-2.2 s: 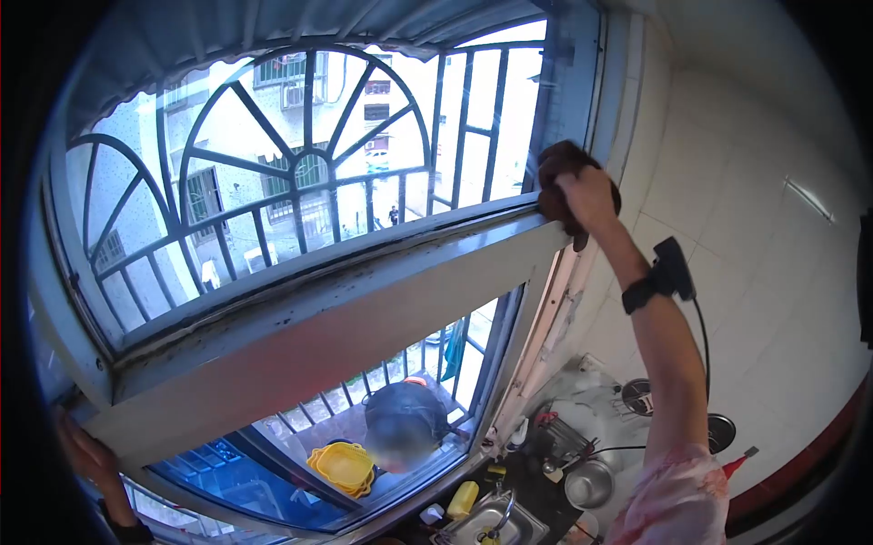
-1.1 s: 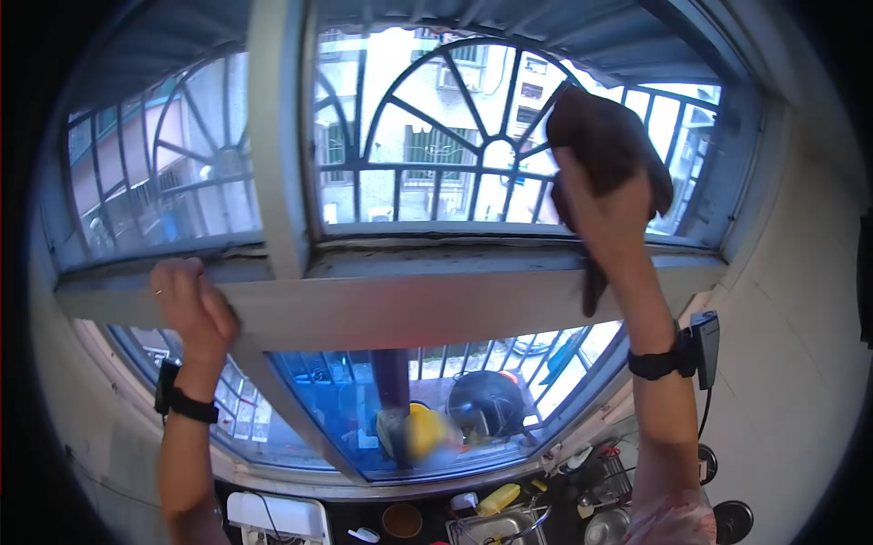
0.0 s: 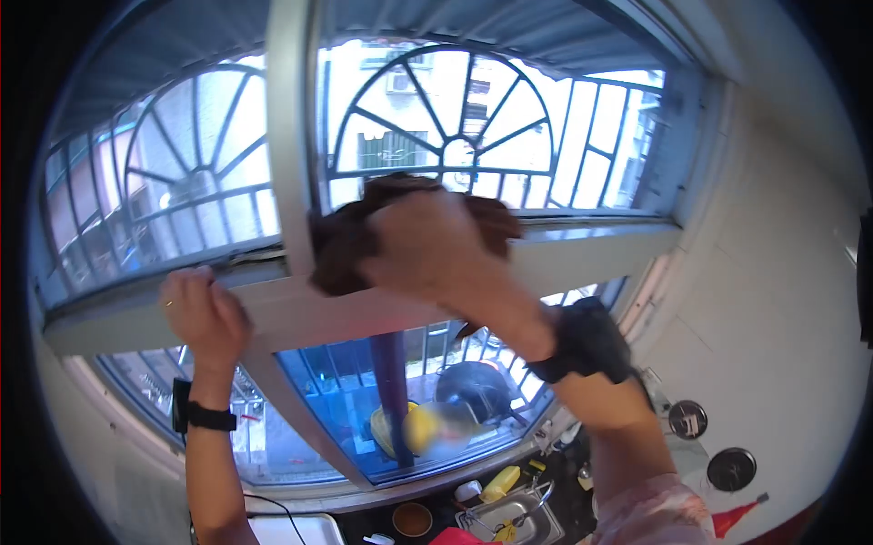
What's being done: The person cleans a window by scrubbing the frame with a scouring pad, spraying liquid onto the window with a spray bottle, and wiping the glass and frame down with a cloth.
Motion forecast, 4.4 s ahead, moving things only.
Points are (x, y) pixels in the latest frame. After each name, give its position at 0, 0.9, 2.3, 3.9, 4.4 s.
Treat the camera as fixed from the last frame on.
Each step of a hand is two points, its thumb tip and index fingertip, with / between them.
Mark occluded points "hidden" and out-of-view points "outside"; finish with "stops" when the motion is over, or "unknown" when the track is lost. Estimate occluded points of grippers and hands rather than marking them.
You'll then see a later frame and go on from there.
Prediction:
brown cloth: (396, 225) (616, 228) (455, 185) (409, 160) (399, 202)
right hand: (377, 257)/(401, 256) (600, 225)/(610, 218) (425, 210)/(425, 180) (316, 111)/(321, 86) (410, 227)/(397, 192)

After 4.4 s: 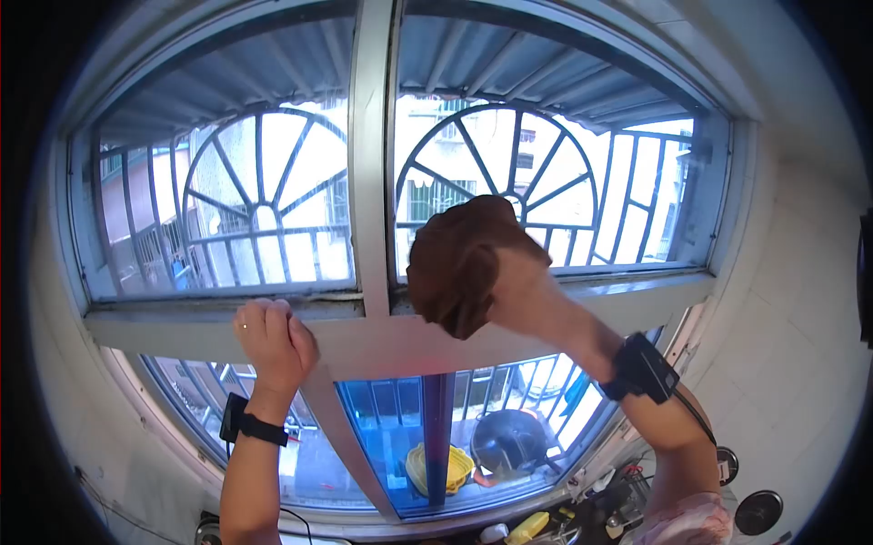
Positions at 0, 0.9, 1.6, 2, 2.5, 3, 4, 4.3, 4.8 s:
brown cloth: (464, 262) (430, 107) (303, 256) (140, 284) (261, 285) (93, 302) (200, 88) (138, 65) (129, 103)
left hand: (291, 318)/(287, 310) (282, 316)/(212, 258) (347, 272)/(340, 258) (164, 298)/(159, 289) (266, 328)/(264, 291) (95, 301)/(92, 293) (230, 129)/(233, 104) (158, 74)/(151, 55) (170, 66)/(161, 53)
right hand: (472, 283)/(462, 254) (412, 86)/(444, 45) (497, 279)/(491, 269) (559, 309)/(568, 295) (572, 292)/(577, 295) (585, 283)/(591, 281) (564, 275)/(573, 286) (559, 277)/(568, 287) (594, 292)/(603, 281)

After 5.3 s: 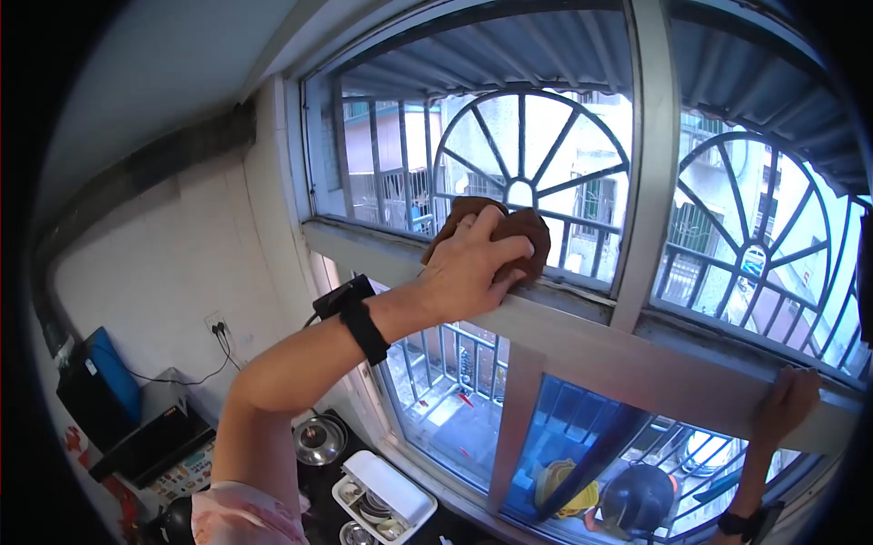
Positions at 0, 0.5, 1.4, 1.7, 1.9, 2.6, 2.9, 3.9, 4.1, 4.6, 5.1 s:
brown cloth: (498, 238) (431, 114) (310, 225) (350, 240) (417, 264) (338, 252) (368, 246) (445, 258) (559, 286) (503, 311) (756, 469)
left hand: (517, 274)/(529, 252) (462, 136)/(465, 113) (319, 210)/(320, 205) (366, 220)/(368, 214) (440, 240)/(446, 229) (334, 242)/(324, 230) (373, 240)/(359, 233) (440, 244)/(431, 224) (554, 289)/(547, 260) (527, 332)/(507, 307) (770, 450)/(786, 420)
right hand: (791, 369)/(788, 382) (800, 374)/(803, 371) (772, 359)/(784, 367) (773, 358)/(781, 374) (795, 367)/(803, 368) (800, 363)/(801, 363) (798, 364)/(799, 364) (787, 364)/(782, 372) (786, 364)/(781, 371) (781, 370)/(780, 375) (759, 472)/(795, 438)

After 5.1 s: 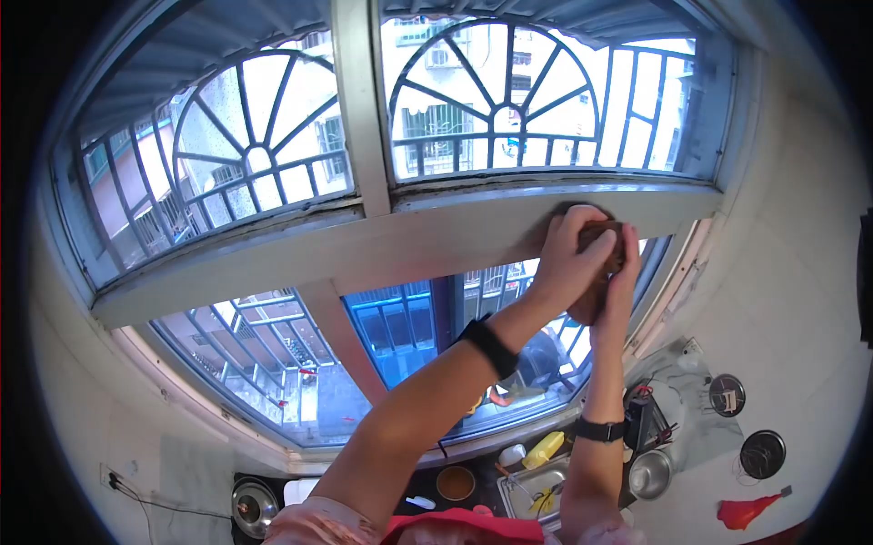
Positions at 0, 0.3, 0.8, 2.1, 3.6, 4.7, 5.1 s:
brown cloth: (597, 266) (532, 241) (570, 208) (698, 145) (691, 60) hidden hidden
left hand: (600, 245)/(599, 217) (421, 242)/(409, 227) (255, 236)/(250, 230) (257, 243)/(248, 236) (261, 241)/(254, 239) (267, 252)/(251, 231) (262, 252)/(249, 232)
right hand: (603, 265)/(621, 227) (486, 268)/(525, 231) (541, 235)/(550, 208) (694, 105)/(708, 123) (668, 33)/(700, 51) unknown

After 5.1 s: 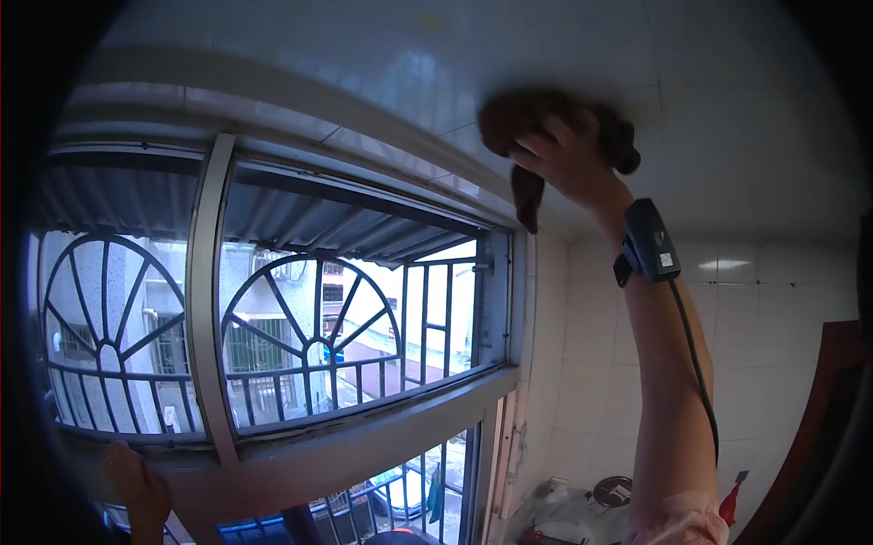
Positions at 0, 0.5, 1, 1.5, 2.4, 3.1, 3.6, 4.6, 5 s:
brown cloth: (548, 134) (437, 96) (545, 213) (436, 158) (649, 180) (393, 51) (372, 256) (259, 454) (172, 430)
left hand: (139, 470)/(125, 448) (132, 466)/(122, 450) (148, 448)/(133, 440) (160, 481)/(146, 466) (167, 488)/(150, 478) (156, 474)/(143, 469) (152, 461)/(142, 465) (152, 464)/(145, 464) (152, 471)/(140, 463)
right hand: (534, 162)/(513, 154) (435, 75)/(423, 70) (533, 220)/(522, 212) (398, 150)/(434, 130) (663, 159)/(662, 165) (343, 54)/(326, 39) (354, 254)/(361, 241) (264, 446)/(254, 414) (151, 372)/(127, 353)

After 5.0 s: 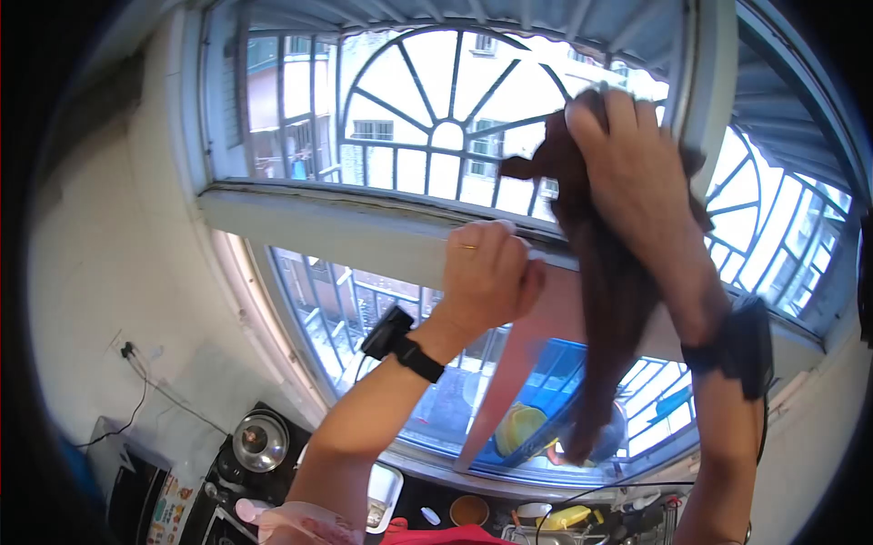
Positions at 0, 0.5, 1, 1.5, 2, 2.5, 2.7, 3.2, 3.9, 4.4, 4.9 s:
brown cloth: (607, 225) (579, 271) (236, 163) (575, 119) (210, 145) (395, 232) (490, 282) (235, 242) (566, 372) (606, 462) (592, 389)
left hand: (528, 260)/(519, 247) (542, 269)/(563, 205) (223, 157)/(213, 161) (557, 95)/(578, 74) (210, 143)/(200, 138) (418, 199)/(405, 190) (494, 295)/(482, 277) (245, 213)/(243, 204) (577, 388)/(584, 370) (597, 483)/(608, 449) (538, 265)/(540, 245)
right hand: (601, 150)/(580, 116) (727, 216)/(735, 182) (693, 289)/(692, 284) (698, 293)/(699, 291) (704, 297)/(707, 286) (692, 288)/(691, 281) (696, 286)/(698, 279) (693, 289)/(694, 282) (688, 286)/(688, 285) (596, 478)/(620, 432) (566, 393)/(565, 388)

